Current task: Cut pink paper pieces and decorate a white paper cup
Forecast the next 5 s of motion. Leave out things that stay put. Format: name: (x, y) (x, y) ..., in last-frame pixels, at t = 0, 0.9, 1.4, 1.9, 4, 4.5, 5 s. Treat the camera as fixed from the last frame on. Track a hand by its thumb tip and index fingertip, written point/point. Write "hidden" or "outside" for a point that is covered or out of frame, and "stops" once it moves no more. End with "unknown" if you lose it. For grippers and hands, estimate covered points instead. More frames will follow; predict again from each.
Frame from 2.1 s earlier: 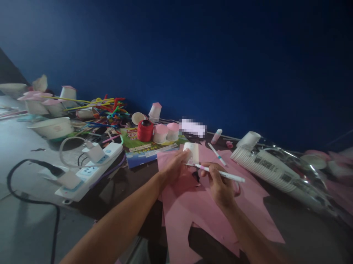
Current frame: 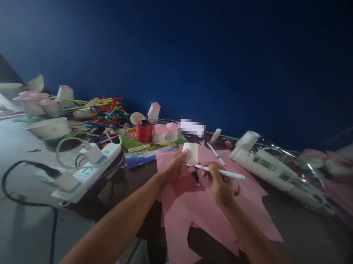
white marker with pink tip: (220, 172) (223, 170) (221, 171) (222, 172) (225, 167) stops
right hand: (210, 164)/(203, 166) (214, 162)/(207, 165) (212, 164)/(205, 166) (213, 164)/(206, 166) (221, 161)/(211, 162) (219, 161)/(210, 163) (218, 162)/(210, 164)

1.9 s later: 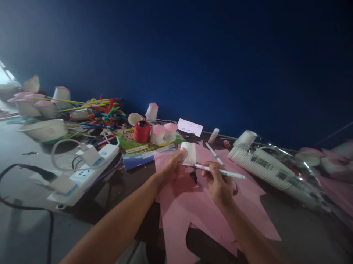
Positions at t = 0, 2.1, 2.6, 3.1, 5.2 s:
right hand: (211, 163)/(204, 166) (219, 160)/(209, 162) (217, 160)/(208, 162) (216, 161)/(208, 163) (212, 162)/(205, 162)

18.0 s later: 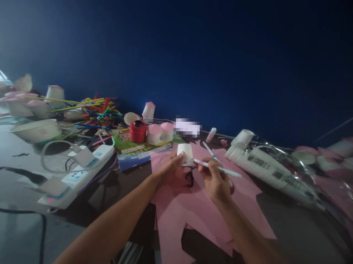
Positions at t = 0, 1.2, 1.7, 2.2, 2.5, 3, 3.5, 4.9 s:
white marker with pink tip: (217, 168) (216, 169) (215, 169) (215, 169) (215, 169) (215, 169) (215, 170) (211, 173)

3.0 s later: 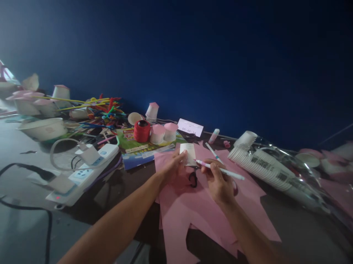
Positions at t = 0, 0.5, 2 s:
right hand: (212, 163)/(205, 163) (212, 163)/(205, 163) (205, 168)/(198, 168)

